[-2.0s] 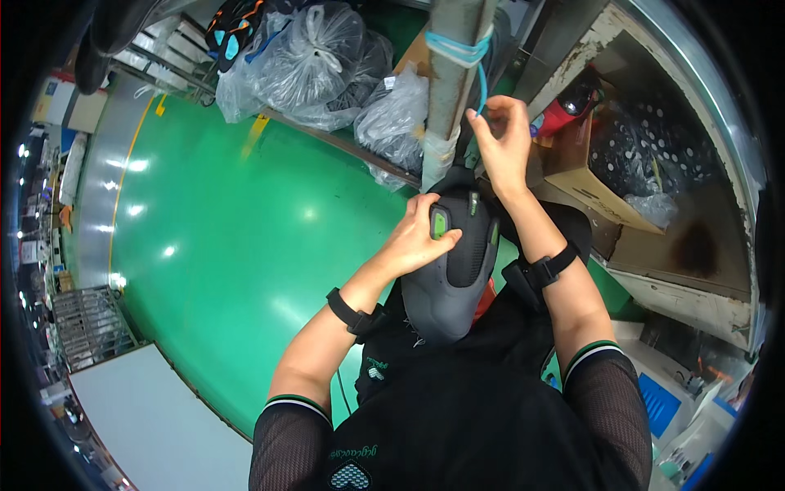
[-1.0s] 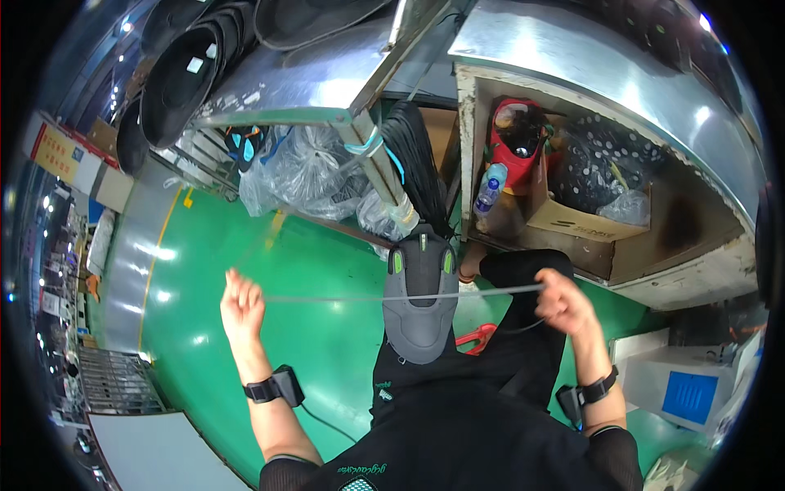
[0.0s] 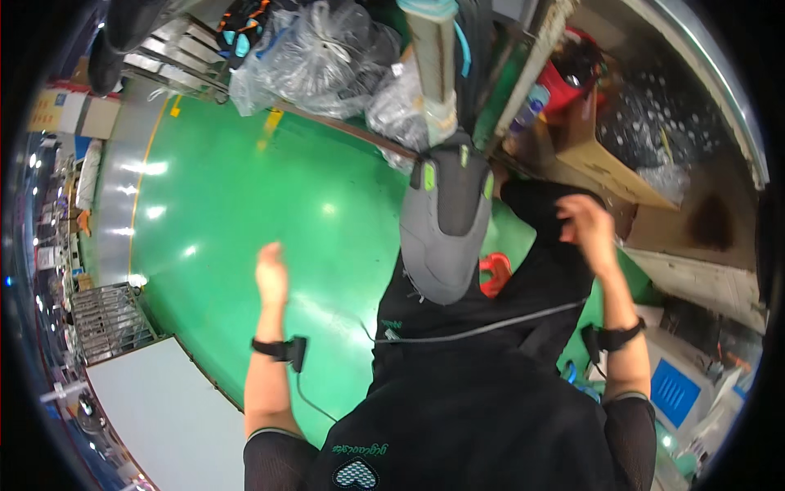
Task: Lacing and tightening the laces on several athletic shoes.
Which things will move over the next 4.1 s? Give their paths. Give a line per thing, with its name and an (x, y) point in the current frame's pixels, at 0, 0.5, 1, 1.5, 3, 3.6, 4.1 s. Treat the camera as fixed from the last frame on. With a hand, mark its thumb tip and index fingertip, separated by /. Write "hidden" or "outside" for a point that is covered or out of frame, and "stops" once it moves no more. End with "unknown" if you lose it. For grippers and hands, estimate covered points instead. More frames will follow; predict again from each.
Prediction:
grey shoelace: (472, 333) (446, 319) (447, 315) (444, 317) (444, 315) (456, 306) hidden
left hand: (272, 249)/(275, 246) (449, 243)/(442, 235) (423, 244)/(415, 245) (420, 244)/(416, 246) (437, 226)/(435, 215) (438, 211)/(428, 207) (418, 219)/(415, 213)
right hand: (570, 209)/(563, 200) (480, 244)/(481, 247) (478, 246)/(482, 242) (478, 245)/(484, 241) (478, 218)/(473, 219) (478, 199)/(474, 199) (451, 223)/(452, 217)

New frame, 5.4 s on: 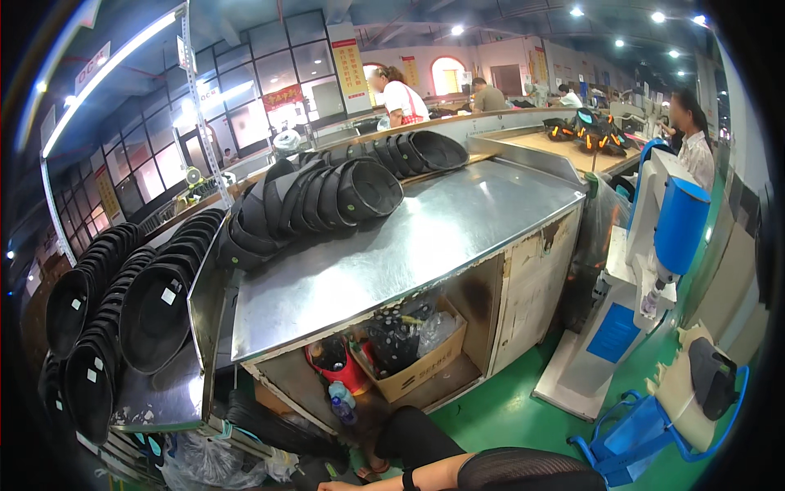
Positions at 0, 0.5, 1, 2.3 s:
grey shoe upper with green accents: (314, 475) (313, 473) (316, 476) outside

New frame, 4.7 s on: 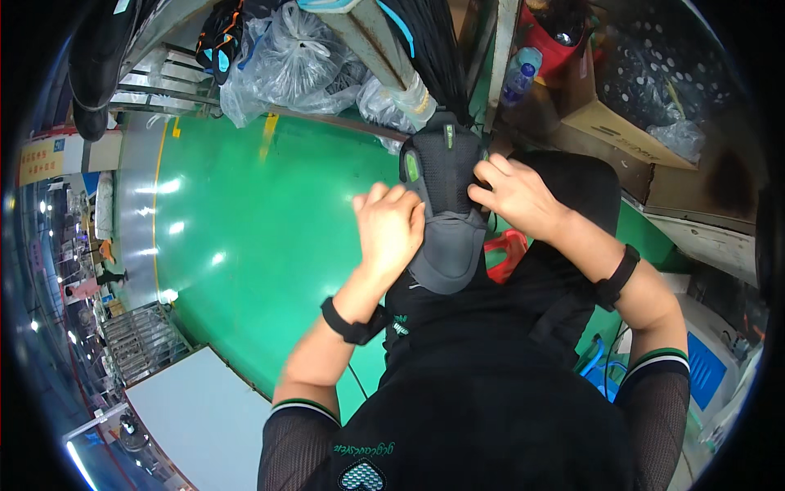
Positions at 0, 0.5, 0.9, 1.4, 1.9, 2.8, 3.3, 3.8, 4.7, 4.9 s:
grey shoe upper with green accents: (445, 209) (444, 205) (437, 203) (444, 192) (444, 192) (437, 202) (439, 197) (446, 182) (465, 203) (470, 204)
grey shoelace: (448, 218) (445, 216) (431, 215) (432, 203) (449, 210) (448, 211) (449, 210) (447, 209) (457, 214) (461, 216)
left hand: (415, 205)/(413, 208) (424, 212)/(415, 205) (433, 179)/(429, 182) (466, 236)/(464, 191) (257, 210)/(265, 200) (411, 199)/(407, 202) (413, 195)/(417, 180) (449, 163)/(450, 164) (435, 180)/(432, 166) (442, 175)/(450, 164)
right hand: (487, 202)/(480, 193) (480, 208)/(482, 202) (440, 240)/(445, 239) (471, 203)/(450, 192) (612, 165)/(607, 164) (493, 196)/(495, 186) (488, 193)/(493, 187) (448, 295)/(448, 300) (487, 233)/(484, 235) (487, 210)/(486, 212)

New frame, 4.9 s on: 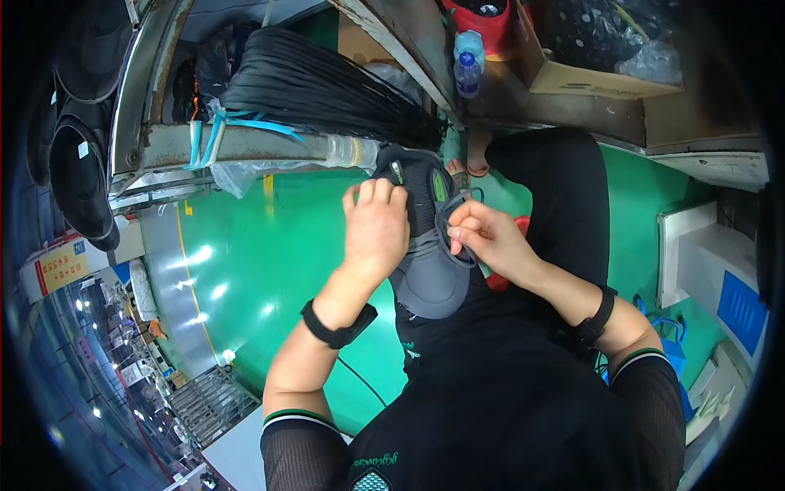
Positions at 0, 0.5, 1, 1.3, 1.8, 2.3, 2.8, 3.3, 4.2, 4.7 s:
grey shoelace: (429, 244) (419, 243) (418, 243) (422, 243) (400, 232) (425, 229) (435, 226) (421, 228) stops
left hand: (402, 210)/(404, 198) (395, 183)/(390, 182) (395, 230)/(387, 223) (403, 210)/(396, 214) (212, 284)/(211, 280) (399, 232)/(396, 224) (417, 229)/(411, 226) (391, 245)/(389, 245) (363, 209)/(365, 197) (364, 212)/(360, 208)
right hand: (452, 231)/(452, 232) (433, 206)/(432, 202) (423, 200)/(417, 182) (425, 199)/(424, 194) (662, 98)/(664, 108) (447, 222)/(464, 226) (458, 222)/(463, 225) (479, 216)/(469, 205) (450, 192)/(450, 194) (453, 198)/(456, 194)

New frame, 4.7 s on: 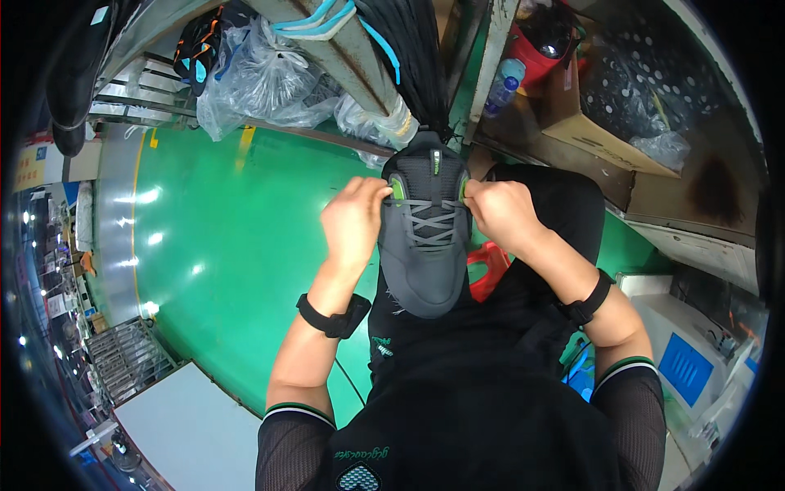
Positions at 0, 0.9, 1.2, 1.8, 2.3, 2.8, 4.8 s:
grey shoe upper with green accents: (426, 227) (427, 229) (427, 227) (423, 226) (418, 217) (405, 223) (426, 224)
grey shoelace: (430, 221) (430, 224) (431, 223) (429, 227) (414, 213) (396, 212) (432, 216)
left hand: (382, 188)/(380, 182) (395, 207)/(388, 200) (394, 205)/(404, 187) (398, 202)/(391, 198) (402, 195)/(401, 193) (455, 250)/(437, 184) (390, 178)/(393, 163)
right hand: (472, 203)/(476, 200) (473, 194)/(462, 182) (476, 203)/(472, 189) (466, 208)/(471, 206) (418, 272)/(421, 266) (460, 212)/(438, 207) (476, 181)/(470, 172)

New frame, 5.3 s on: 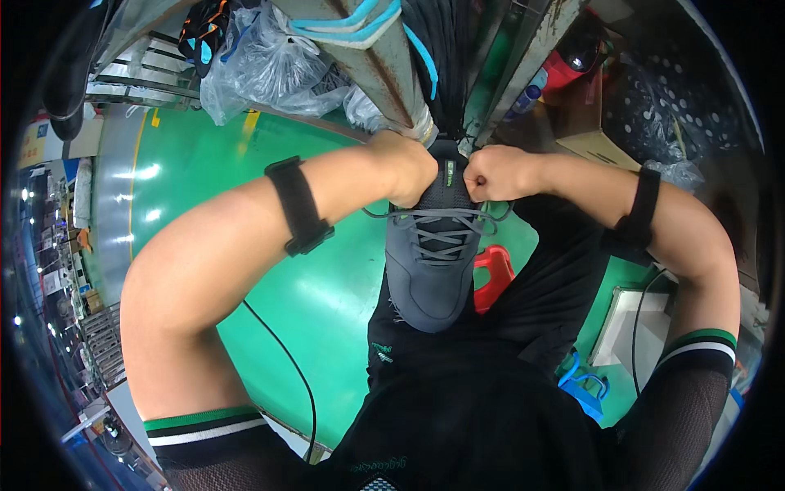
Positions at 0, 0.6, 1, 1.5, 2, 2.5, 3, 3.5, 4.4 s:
grey shoelace: (442, 231) (445, 235) (441, 227) (469, 212) hidden hidden hidden hidden hidden
left hand: (410, 197)/(401, 189) (445, 199)/(447, 198) (372, 193)/(379, 183) (399, 200)/(413, 194) unknown
right hand: (474, 198)/(477, 195) (477, 200)/(475, 195) (457, 195)/(460, 204) (499, 181)/(483, 169) (749, 240)/(748, 171) unknown

